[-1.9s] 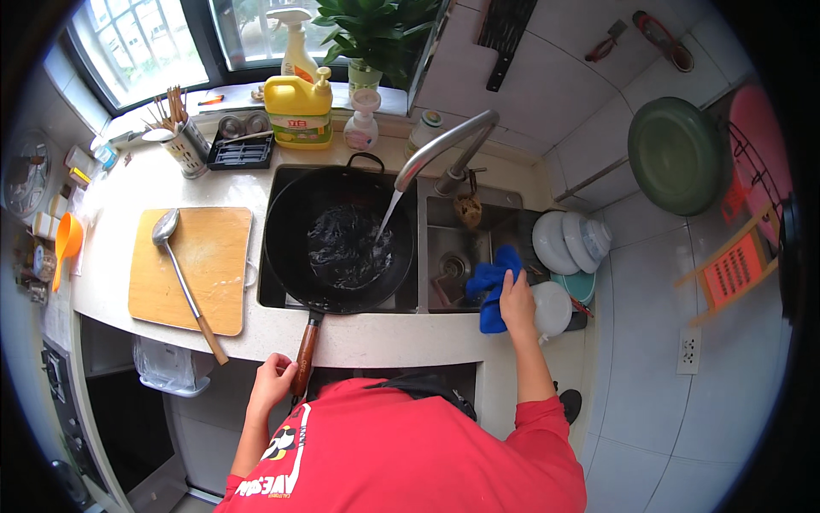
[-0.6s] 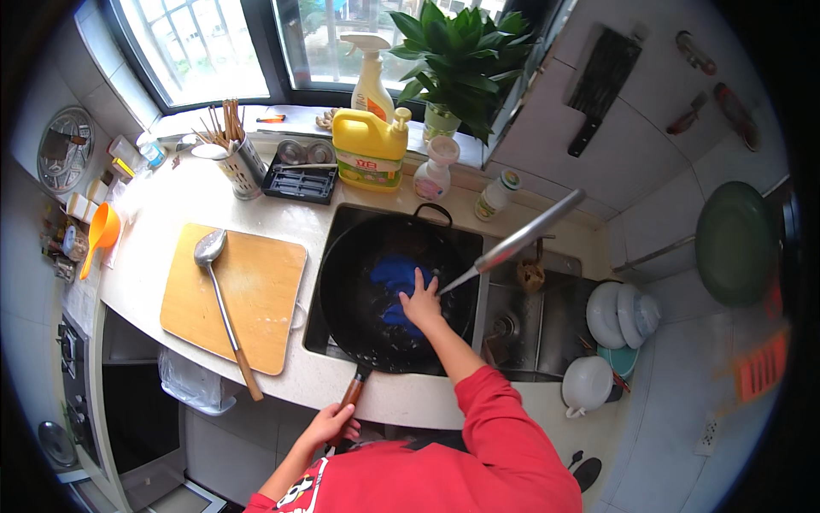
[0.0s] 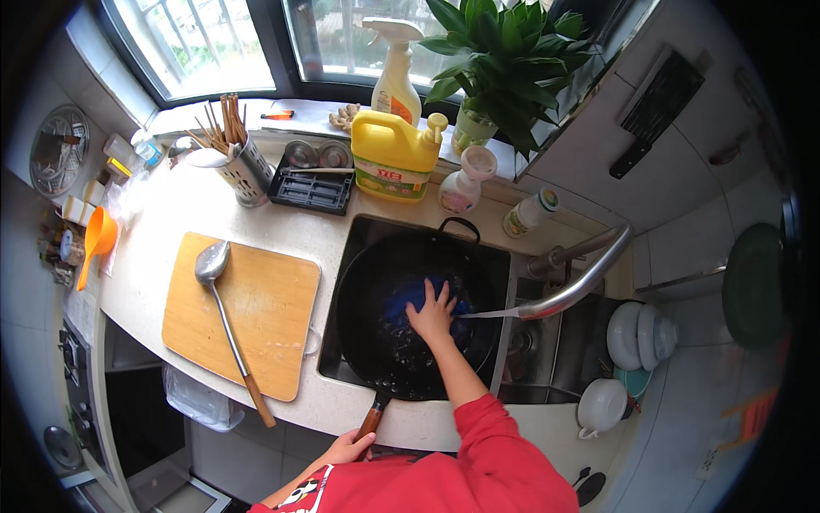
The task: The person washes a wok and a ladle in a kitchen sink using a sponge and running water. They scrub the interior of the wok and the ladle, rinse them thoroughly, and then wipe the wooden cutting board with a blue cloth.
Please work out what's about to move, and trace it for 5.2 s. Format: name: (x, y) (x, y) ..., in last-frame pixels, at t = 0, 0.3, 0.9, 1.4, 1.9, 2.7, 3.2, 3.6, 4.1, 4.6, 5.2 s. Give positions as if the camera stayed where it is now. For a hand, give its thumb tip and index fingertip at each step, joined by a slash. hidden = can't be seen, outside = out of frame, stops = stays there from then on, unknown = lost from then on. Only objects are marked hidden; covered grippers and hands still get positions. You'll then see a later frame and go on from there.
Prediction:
blue cloth: (420, 298) (419, 283) (369, 363) (413, 305) (457, 292) (363, 353) (434, 306) (419, 309) (427, 311) stops
left hand: (373, 434)/(372, 442) (376, 436)/(375, 442) (379, 434)/(375, 441) (377, 433)/(373, 442) (374, 432)/(370, 443) (375, 429)/(372, 439) (361, 417)/(352, 417) (378, 390)/(376, 387) (418, 379)/(415, 372) (404, 393)/(402, 388) (445, 329)/(451, 327)
right hand: (410, 305)/(423, 287) (415, 281)/(429, 269) (375, 375)/(373, 364) (412, 325)/(411, 304) (466, 304)/(466, 296) (369, 377)/(365, 360) (428, 329)/(436, 306) (416, 342)/(417, 318) (562, 290)/(562, 288) (563, 249)/(561, 246) (566, 268)/(562, 278)

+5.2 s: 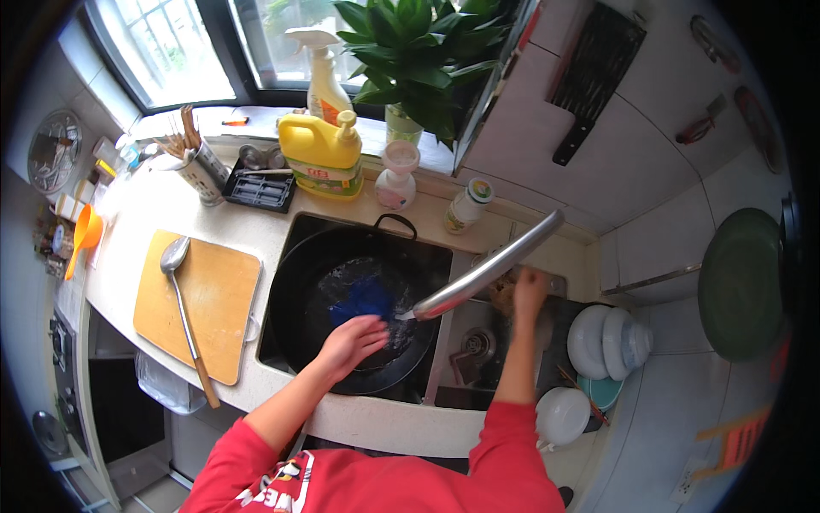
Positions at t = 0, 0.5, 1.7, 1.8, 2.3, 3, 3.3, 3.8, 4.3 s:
metal ladle with wooden handle: (184, 318) (184, 318) (290, 353) (293, 348) (297, 363) (286, 359) (297, 352) (296, 363) (289, 363)
left hand: (371, 323)/(380, 322) (225, 331)/(218, 323) (278, 393)/(273, 376) (277, 389)/(272, 372) (287, 396)/(290, 378) (280, 401)/(283, 381) (289, 390)/(293, 375) (286, 401)/(289, 382) (284, 395)/(284, 375)
right hand: (513, 264)/(509, 275) (404, 293)/(405, 307) (366, 317)/(371, 289) (368, 319)/(368, 294) (360, 317)/(355, 296) (379, 364)/(373, 348) (477, 344)/(478, 339) (522, 231)/(516, 228) (362, 333)/(360, 299)

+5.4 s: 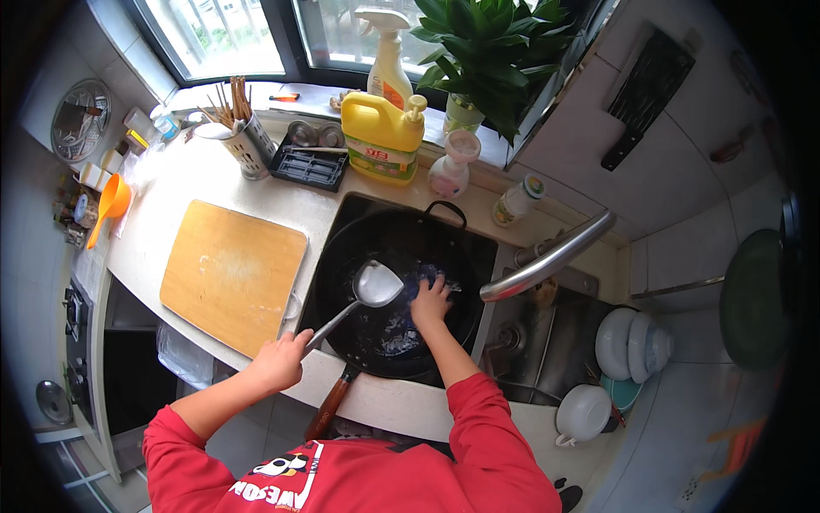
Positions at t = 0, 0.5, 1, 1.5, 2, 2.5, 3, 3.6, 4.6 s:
blue cloth: (424, 282) (391, 291) (418, 274) (379, 304) (408, 275) (416, 299) (388, 302) (428, 292) hidden
metal ladle with wooden handle: (328, 328) (346, 329) (326, 336) (364, 329) (368, 328) (355, 325) (377, 319) (338, 331) (460, 349)
left hand: (294, 362)/(305, 332) (327, 346)/(334, 354) (310, 370)/(307, 374) (349, 353)/(352, 330) (353, 367)/(354, 348) (348, 353)/(346, 352) (371, 346)/(367, 337) (302, 381)/(319, 342) (337, 392)/(345, 383)
right hand: (414, 302)/(415, 286) (397, 303)/(391, 286) (409, 291)/(410, 270) (377, 303)/(380, 297) (408, 288)/(417, 270) (419, 312)/(410, 289) (391, 319)/(377, 303) (415, 301)/(415, 292) (451, 348)/(454, 336)

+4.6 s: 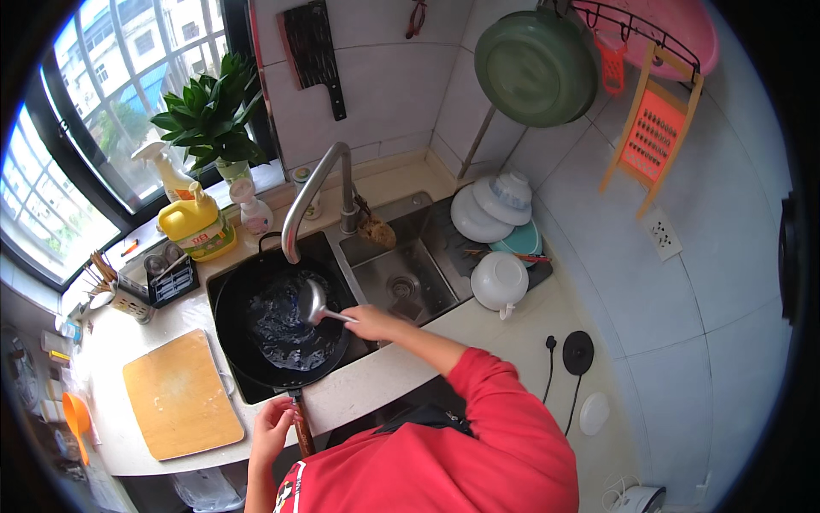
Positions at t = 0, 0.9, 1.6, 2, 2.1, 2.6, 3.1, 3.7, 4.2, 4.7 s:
blue cloth: hidden (308, 307) (308, 307) (308, 307) (308, 307) (308, 307) (308, 307) (308, 307) (307, 315) (280, 310)
metal ladle with wooden handle: (351, 319) (527, 217) (523, 223) (527, 238) (517, 240) stops
wooden cutting board: (179, 396) (179, 396) (179, 396) (179, 396) (179, 396) (179, 396) (186, 408) (204, 419) (190, 383) (196, 361)
left hand: (288, 411)/(289, 401) (336, 419)/(335, 412) (348, 424)/(348, 416) (334, 421)/(333, 415) (311, 423)/(309, 417) (230, 451)/(228, 448) (254, 467)/(255, 462) (204, 496)/(200, 466) (216, 450)/(196, 425) (220, 407)/(205, 385)
right hand: (345, 324)/(342, 315) (520, 217)/(523, 211) (515, 219)/(520, 211) (527, 218)/(527, 213) (515, 222)/(511, 219) (261, 400)/(255, 393) (244, 393)/(247, 383) (266, 401)/(243, 395) (312, 337)/(297, 315) (284, 320)/(276, 301)

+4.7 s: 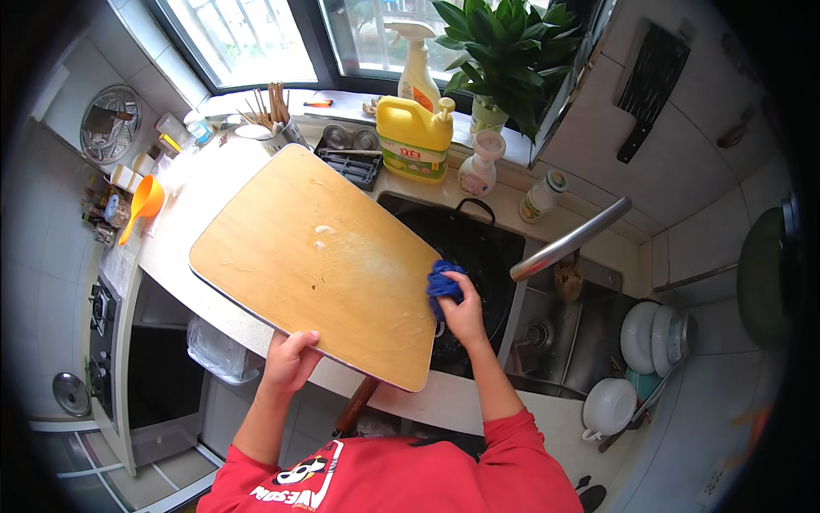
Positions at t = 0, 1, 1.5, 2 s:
blue cloth: (443, 283) (458, 293) (393, 325) (455, 292)
right hand: (439, 294)/(446, 272) (452, 302)/(449, 286) (414, 345)/(395, 321) (447, 307)/(445, 291)

